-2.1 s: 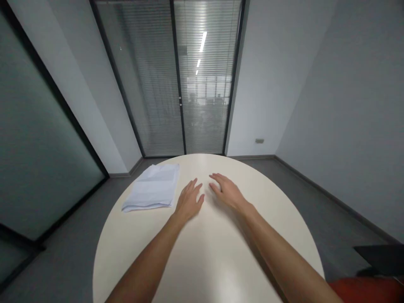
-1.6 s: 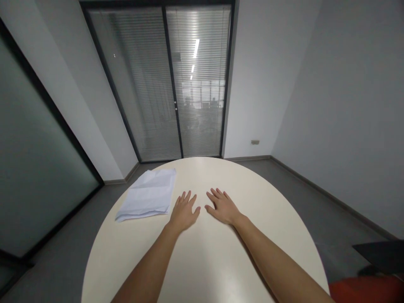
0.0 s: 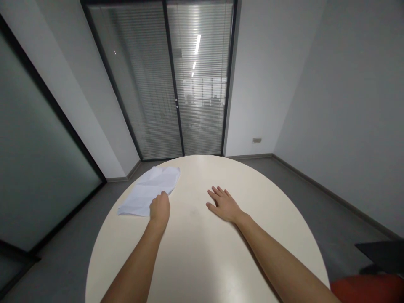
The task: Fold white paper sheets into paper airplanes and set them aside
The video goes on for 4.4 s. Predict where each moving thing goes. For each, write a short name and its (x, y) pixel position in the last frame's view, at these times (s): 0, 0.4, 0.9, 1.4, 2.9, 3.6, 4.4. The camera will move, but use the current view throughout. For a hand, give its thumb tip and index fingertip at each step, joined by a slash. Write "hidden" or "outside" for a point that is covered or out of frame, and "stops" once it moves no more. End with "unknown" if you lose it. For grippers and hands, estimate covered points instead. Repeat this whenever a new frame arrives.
white paper sheet: (151, 189) (152, 189) (195, 199) (203, 219) (207, 217) stops
left hand: (161, 199)/(164, 199) (168, 192)/(166, 194) (216, 225)/(210, 229) (197, 207)/(200, 199) (200, 207)/(197, 195) (196, 206)/(191, 193) (197, 207)/(191, 196)

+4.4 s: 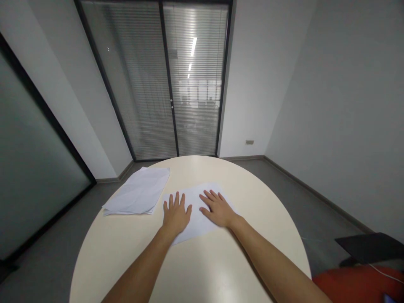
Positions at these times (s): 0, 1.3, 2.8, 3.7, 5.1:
white paper sheet: (197, 213) (201, 214) (197, 201) (196, 193) (198, 212)
left hand: (190, 206)/(183, 195) (192, 210)/(190, 197) (176, 190)/(173, 190) (174, 195)/(171, 193) (190, 209)/(189, 198)
right hand: (201, 210)/(200, 196) (211, 202)/(216, 190) (217, 189)/(224, 189) (217, 192)/(219, 191) (203, 208)/(206, 195)

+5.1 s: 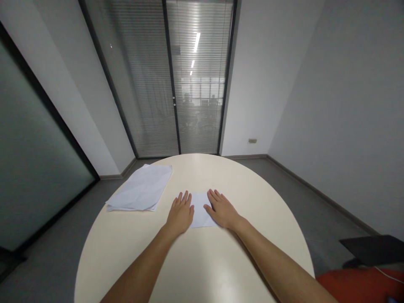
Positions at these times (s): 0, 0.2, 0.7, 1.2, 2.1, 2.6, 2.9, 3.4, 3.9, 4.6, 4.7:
white paper sheet: (199, 210) (199, 209) (200, 207) (200, 205) (201, 205) (206, 206) (197, 203) (199, 200) (197, 195) (204, 199) (205, 206)
left hand: (192, 206)/(191, 195) (186, 202)/(189, 194) (199, 210)/(200, 197) (199, 208)/(199, 196) (196, 209)/(198, 197) (200, 219)/(201, 202) (197, 211)/(195, 197) (199, 217)/(199, 202) (192, 207)/(195, 207) (185, 191)/(185, 192) (187, 198)/(186, 185)
right hand: (205, 206)/(208, 192) (205, 204)/(208, 192) (203, 207)/(200, 195) (202, 207)/(201, 194) (204, 204)/(206, 191) (220, 196)/(221, 187) (202, 219)/(198, 200) (205, 219)/(203, 199) (213, 204)/(210, 207) (222, 186)/(220, 185) (222, 189)/(220, 186)

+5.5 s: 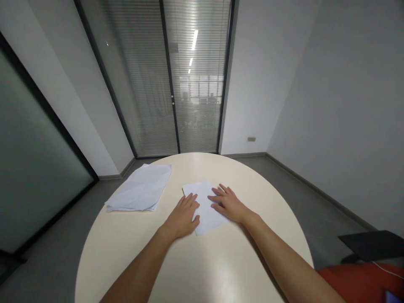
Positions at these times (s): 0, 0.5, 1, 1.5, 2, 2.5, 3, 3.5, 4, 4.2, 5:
white paper sheet: (205, 206) (198, 198) (199, 197) (198, 194) (199, 194) (199, 193) (201, 195) (201, 196) (203, 202) stops
left hand: (198, 216)/(201, 207) (199, 215)/(197, 200) (198, 210)/(196, 200) (197, 207)/(196, 200) (194, 206)/(196, 199) (198, 208)/(201, 202) (201, 211)/(206, 206) (200, 212)/(205, 206) (202, 216)/(207, 207) (201, 216)/(202, 202) (202, 217)/(202, 200)
right hand: (213, 205)/(208, 197) (207, 215)/(206, 196) (211, 215)/(209, 205) (214, 210)/(211, 203) (214, 196)/(214, 198) (209, 203)/(203, 196) (211, 204)/(205, 195) (211, 206)/(205, 201) (210, 211)/(205, 207) (209, 211)/(204, 206) (211, 206)/(206, 200)

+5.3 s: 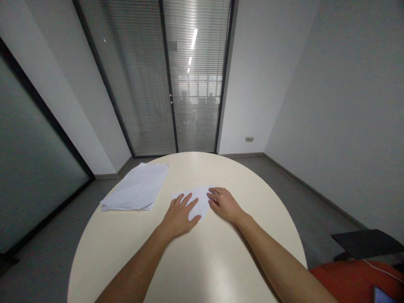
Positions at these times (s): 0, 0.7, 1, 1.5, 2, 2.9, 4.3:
left hand: (199, 216)/(198, 200) (199, 216)/(199, 201) (196, 210)/(199, 201) (198, 223)/(202, 205) (194, 209)/(196, 209) (191, 205)/(192, 196) (194, 208)/(188, 193)
right hand: (210, 201)/(206, 197) (208, 202)/(204, 196) (202, 218)/(202, 196) (208, 206)/(204, 195) (209, 206)/(203, 200) (203, 214)/(199, 203) (207, 207)/(205, 202)

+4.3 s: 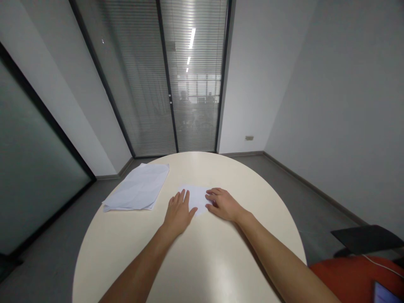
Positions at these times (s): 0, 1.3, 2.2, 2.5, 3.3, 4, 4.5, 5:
white paper sheet: (197, 199) (195, 209) (199, 206) (199, 205) (202, 208) stops
left hand: (195, 207)/(189, 192) (189, 203)/(195, 201) (200, 216)/(201, 202) (199, 214)/(201, 204) (200, 222)/(205, 207) (202, 222)/(205, 206) (200, 218)/(202, 204) (200, 217)/(201, 204)
right hand: (207, 206)/(206, 201) (207, 220)/(196, 209) (202, 217)/(198, 204) (203, 215)/(200, 206) (214, 209)/(205, 202) (208, 201)/(198, 194) unknown

